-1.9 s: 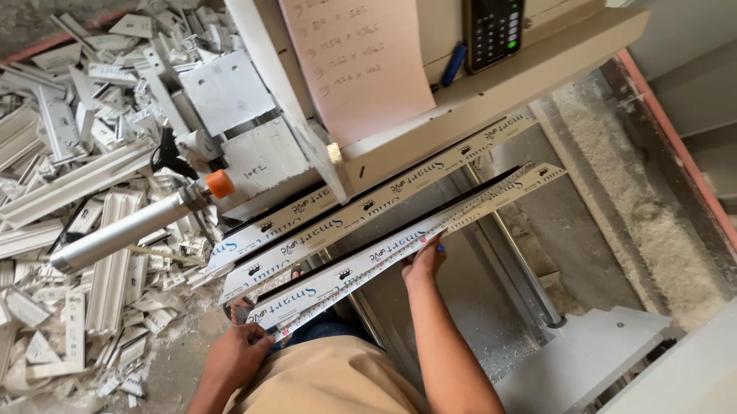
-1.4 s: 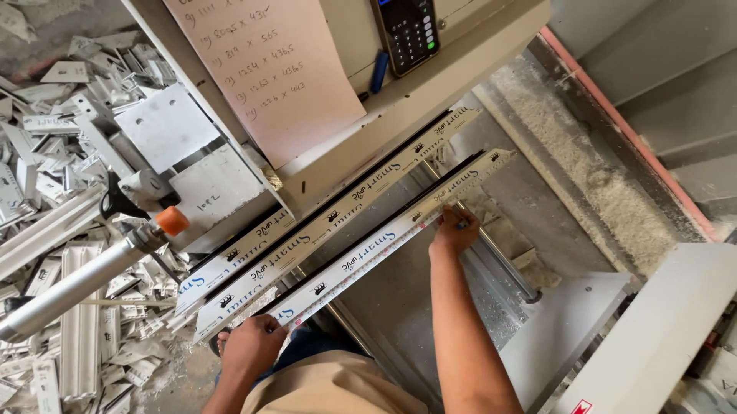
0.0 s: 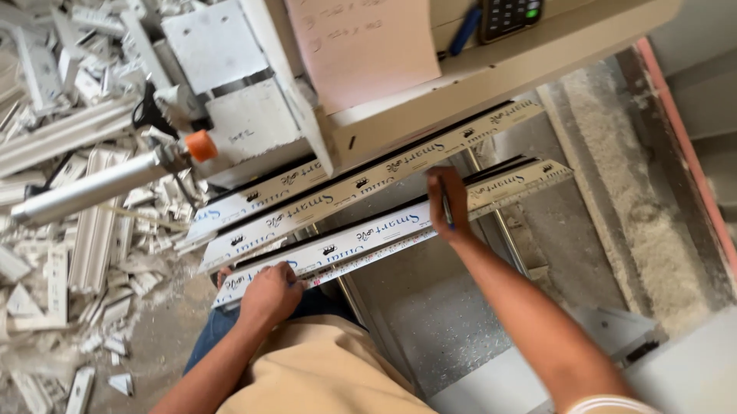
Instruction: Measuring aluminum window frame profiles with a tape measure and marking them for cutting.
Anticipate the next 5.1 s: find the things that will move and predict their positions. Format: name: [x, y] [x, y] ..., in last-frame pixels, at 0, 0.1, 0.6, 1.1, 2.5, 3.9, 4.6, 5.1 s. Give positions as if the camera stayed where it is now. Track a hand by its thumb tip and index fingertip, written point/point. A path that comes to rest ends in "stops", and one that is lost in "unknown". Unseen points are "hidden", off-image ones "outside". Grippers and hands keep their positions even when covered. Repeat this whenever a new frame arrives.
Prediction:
white mitred window profile with printed film: [391, 230] [394, 229] [402, 225] [402, 225] [402, 225] [385, 224] [365, 225] [358, 211]
blue tape measure with black strap: [374, 255] [373, 257] [373, 254] [371, 250] [371, 250] [279, 274] hidden hidden
blue ballpoint pen: [446, 205] [449, 212] [461, 210] [449, 210] [448, 214] [560, 175] [413, 230] [410, 213]
left hand: [303, 284]/[289, 281] [307, 284]/[292, 283] [312, 277]/[297, 281] [313, 273]/[298, 279] [312, 273]/[295, 277] [303, 279]/[274, 280] [220, 293]/[187, 279] [214, 289]/[186, 285]
right hand: [441, 176]/[438, 174] [425, 195]/[416, 196] [434, 219]/[434, 212] [426, 225]/[430, 218] [424, 226]/[429, 219] [511, 167]/[512, 165] [418, 220]/[400, 206] [414, 200]/[397, 182]

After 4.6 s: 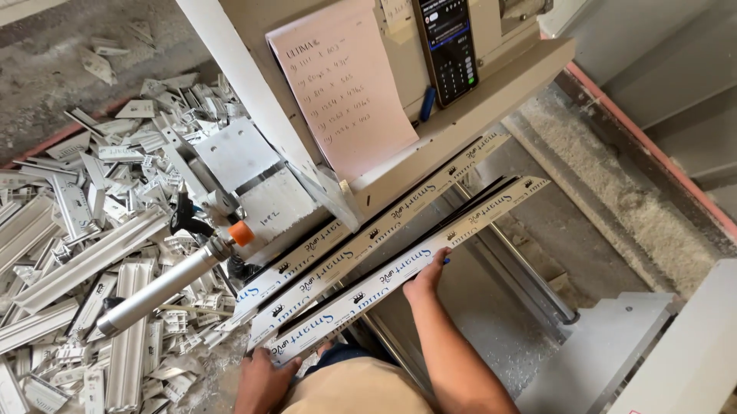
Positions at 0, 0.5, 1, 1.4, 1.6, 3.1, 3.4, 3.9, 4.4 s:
blue tape measure with black strap: hidden hidden [352, 316] [365, 132] [372, 141] [359, 163] stops
blue ballpoint pen: [446, 260] [439, 245] [490, 171] [423, 121] [415, 116] [405, 258] [367, 258] [366, 412] [409, 403]
left hand: [297, 359]/[264, 355] [291, 358]/[264, 362] [399, 350]/[371, 289] [414, 176]/[397, 113] [417, 184]/[397, 136] [313, 347]/[317, 316] [333, 347]/[332, 316] outside outside
right hand: [449, 249]/[428, 242] [440, 233]/[420, 222] [492, 140]/[503, 135] [439, 123]/[455, 111] [446, 121]/[449, 108] [355, 323]/[309, 288] [369, 349]/[337, 310] outside/[395, 396] outside/[433, 365]

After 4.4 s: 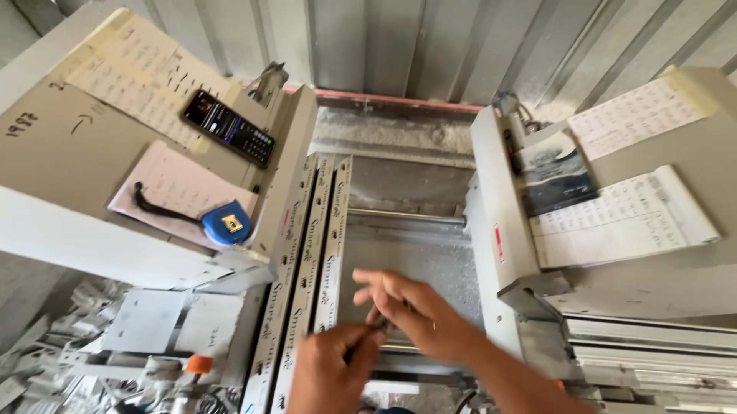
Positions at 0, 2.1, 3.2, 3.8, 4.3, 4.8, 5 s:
blue ballpoint pen: [377, 323] [261, 185] stops
black marker: hidden [386, 224] [359, 259] [357, 257] [370, 250] [359, 244] [362, 237]
left hand: [378, 334]/[378, 330] outside outside outside [347, 406]/[312, 413] outside outside/[311, 405]
right hand: [379, 292]/[358, 280] [381, 234]/[390, 237] [349, 260]/[347, 266] [346, 257]/[344, 264] [358, 243]/[355, 249] [346, 244]/[350, 251] [344, 248]/[348, 250]

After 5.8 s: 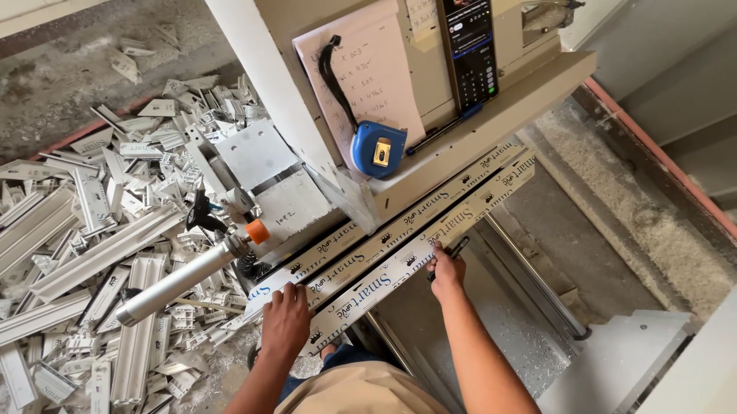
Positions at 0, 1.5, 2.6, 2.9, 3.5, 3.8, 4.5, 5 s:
white mitred window profile with printed film: [325, 248] [325, 248] [325, 248] [325, 248] [324, 251] [322, 256] [340, 243] [332, 243]
black marker: [454, 252] [449, 207] [452, 250] [451, 248] [447, 252] [450, 246] [403, 217] [399, 217]
left hand: [312, 313]/[296, 289] [330, 337]/[313, 293] [324, 305]/[297, 278] [311, 292]/[286, 270] [268, 304]/[253, 284] [277, 305]/[250, 287] [281, 299]/[256, 297] [284, 308]/[254, 281]
right hand: [437, 243]/[439, 247] [420, 207]/[451, 221] [435, 242]/[433, 249] [435, 241]/[435, 248] [433, 240]/[432, 248] [444, 230]/[445, 240] [396, 202]/[393, 209] [388, 202]/[385, 205]

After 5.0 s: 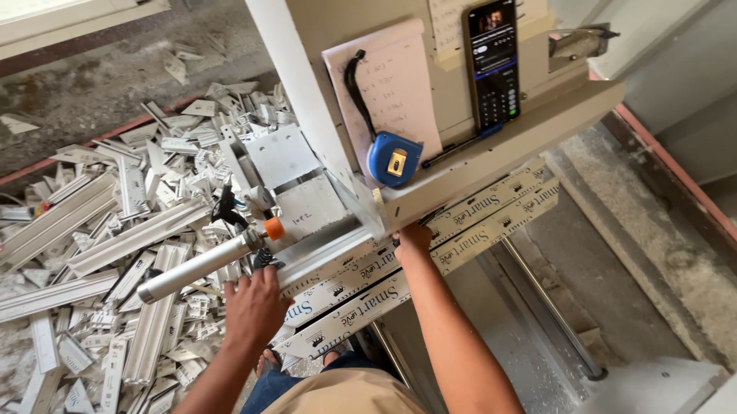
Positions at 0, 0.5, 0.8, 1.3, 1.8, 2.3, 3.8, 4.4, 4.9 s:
white mitred window profile with printed film: [397, 287] [397, 287] [412, 259] [417, 260] [415, 257] [412, 265] stops
black marker: [415, 228] [440, 249] [458, 264] [440, 281] [435, 275] [337, 288] [332, 255] [332, 258] [327, 293]
left hand: [293, 302]/[268, 273] [282, 278]/[262, 267] [278, 272]/[270, 274] [301, 286]/[278, 269] [302, 290]/[269, 271] [332, 317]/[326, 294] [288, 331]/[269, 291] stops
right hand: [406, 211]/[402, 214] [456, 238]/[468, 249] [447, 251]/[446, 261] [450, 250]/[440, 257] [446, 247]/[437, 253] [333, 287]/[329, 287] [314, 262]/[313, 260] [312, 264]/[314, 262] [305, 302]/[309, 296]

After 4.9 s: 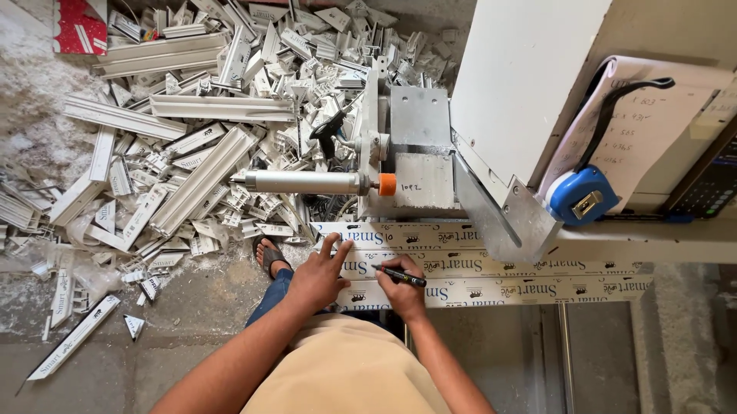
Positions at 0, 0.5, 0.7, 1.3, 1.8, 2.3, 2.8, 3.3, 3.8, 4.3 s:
black marker: [401, 276] [401, 276] [419, 267] [419, 254] [409, 277] [411, 281] [392, 306] [401, 308] [408, 307] [583, 301]
left hand: [346, 287]/[349, 243] [345, 288]/[347, 244] [345, 288]/[347, 244] [343, 291]/[345, 245] [342, 290]/[345, 244] [343, 290]/[345, 245] [343, 291]/[345, 245] [342, 292]/[345, 246] [346, 291]/[349, 247] [465, 324]/[467, 256]
right hand: [377, 273]/[383, 269] [382, 272]/[387, 270] [397, 257]/[402, 257] [403, 245]/[405, 245] [386, 272]/[391, 269] [392, 276]/[395, 276] [371, 305]/[379, 303] [378, 303]/[384, 301] [390, 301]/[395, 299] [564, 280]/[568, 284]

